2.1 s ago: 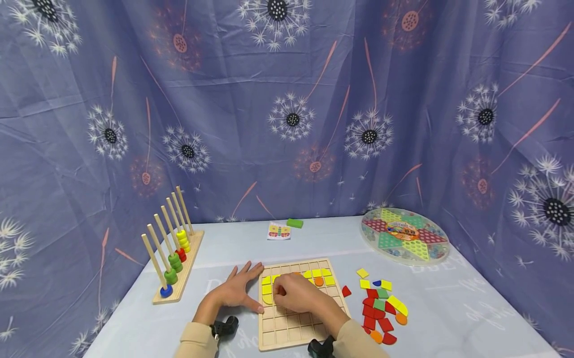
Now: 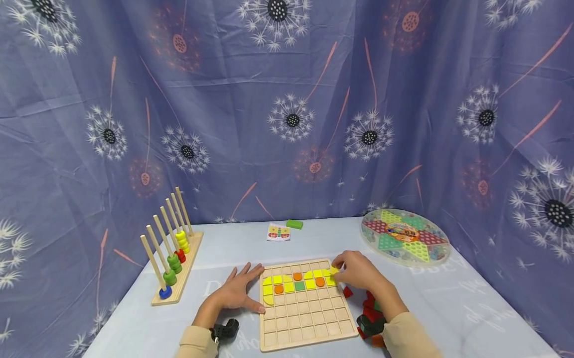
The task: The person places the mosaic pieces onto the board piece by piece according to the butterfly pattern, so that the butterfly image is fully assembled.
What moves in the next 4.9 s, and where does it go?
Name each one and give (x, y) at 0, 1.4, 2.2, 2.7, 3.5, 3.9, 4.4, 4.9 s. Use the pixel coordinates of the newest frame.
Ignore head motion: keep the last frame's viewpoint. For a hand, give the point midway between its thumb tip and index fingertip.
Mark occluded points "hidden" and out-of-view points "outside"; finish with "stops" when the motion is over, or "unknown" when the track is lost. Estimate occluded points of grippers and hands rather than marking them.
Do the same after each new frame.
yellow square tile: (335, 271) (279, 298) stops
yellow square tile: (366, 285) (366, 285) (366, 285) (366, 284) (368, 282) (363, 280) (337, 281) (314, 285)
right hand: (333, 275) (279, 302) (297, 291) (339, 278) (367, 286) (361, 285) (337, 286) (313, 291)

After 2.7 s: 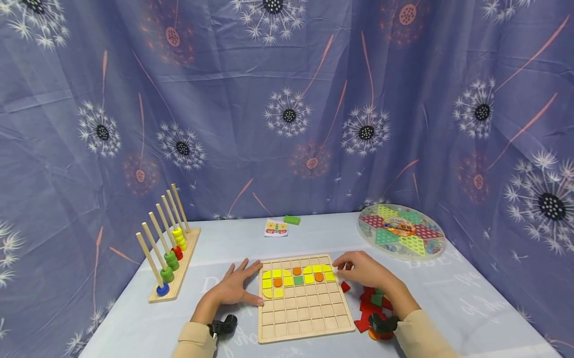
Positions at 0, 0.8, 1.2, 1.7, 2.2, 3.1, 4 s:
yellow square tile: (364, 278) (365, 276) (360, 275) (334, 276) (312, 280) (288, 292) (289, 291)
right hand: (336, 273) (364, 280) (358, 279) (334, 281) (311, 286) (286, 295) (355, 282)

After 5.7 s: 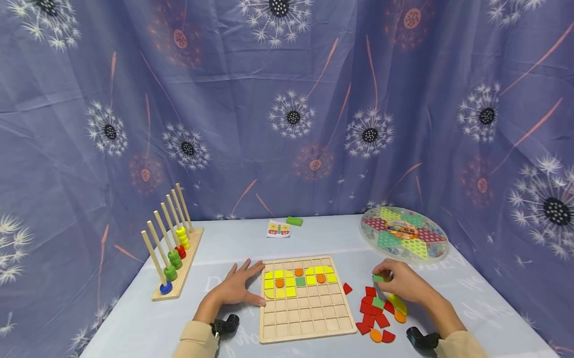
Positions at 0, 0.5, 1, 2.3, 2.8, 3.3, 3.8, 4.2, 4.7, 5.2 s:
green square tile: (378, 278) (353, 278) (316, 277) (302, 291) stops
yellow square tile: (386, 283) (386, 283) (386, 283) (386, 283) (385, 282) (385, 281) (383, 281) (363, 280) (332, 279) (313, 290)
right hand: (375, 282) (350, 280) (314, 280) (305, 291) (349, 278) (382, 285) (383, 288) (362, 285) (331, 284) (313, 293)

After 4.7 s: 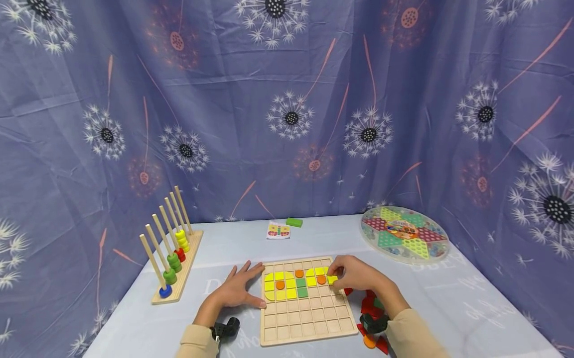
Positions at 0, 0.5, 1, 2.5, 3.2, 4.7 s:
yellow square tile: (333, 280) (314, 292) stops
yellow square tile: (395, 300) (395, 300) (395, 300) (396, 293) (384, 284) (323, 290)
right hand: (332, 286) (314, 295) (316, 295) (396, 290) (385, 288) (323, 291)

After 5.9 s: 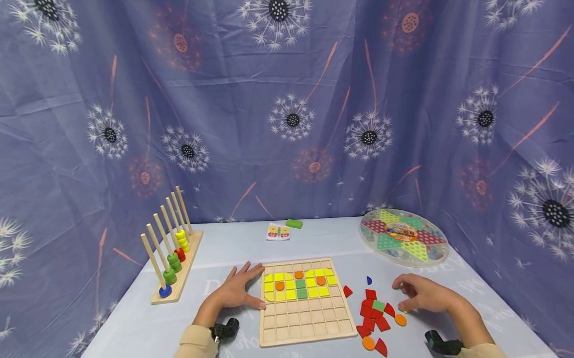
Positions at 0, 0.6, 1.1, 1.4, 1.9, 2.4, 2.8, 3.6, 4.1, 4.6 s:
yellow quarter-circle tile: (404, 310) (405, 297) (393, 292) (374, 288) (345, 286) (334, 288) stops
right hand: (399, 301) (405, 303) (392, 297) (374, 294) (344, 291) (333, 293) (332, 295) (349, 284) (348, 295) (350, 297)

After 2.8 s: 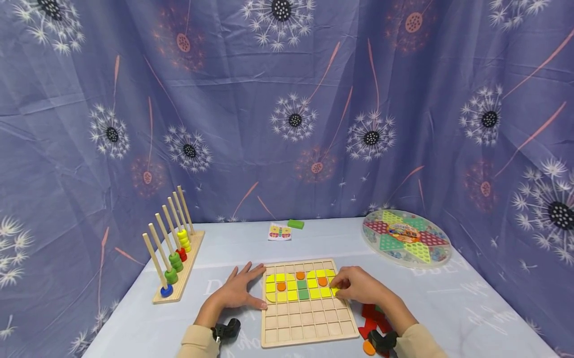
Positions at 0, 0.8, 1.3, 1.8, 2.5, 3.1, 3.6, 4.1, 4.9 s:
red quarter-circle tile: (349, 292) (349, 292) (349, 293) (351, 295) (347, 287) (315, 293) (290, 300) (273, 308) (270, 310)
right hand: (334, 296) (351, 285) (350, 297) (352, 298) (349, 293) (316, 300) (289, 307) (273, 315) (272, 316)

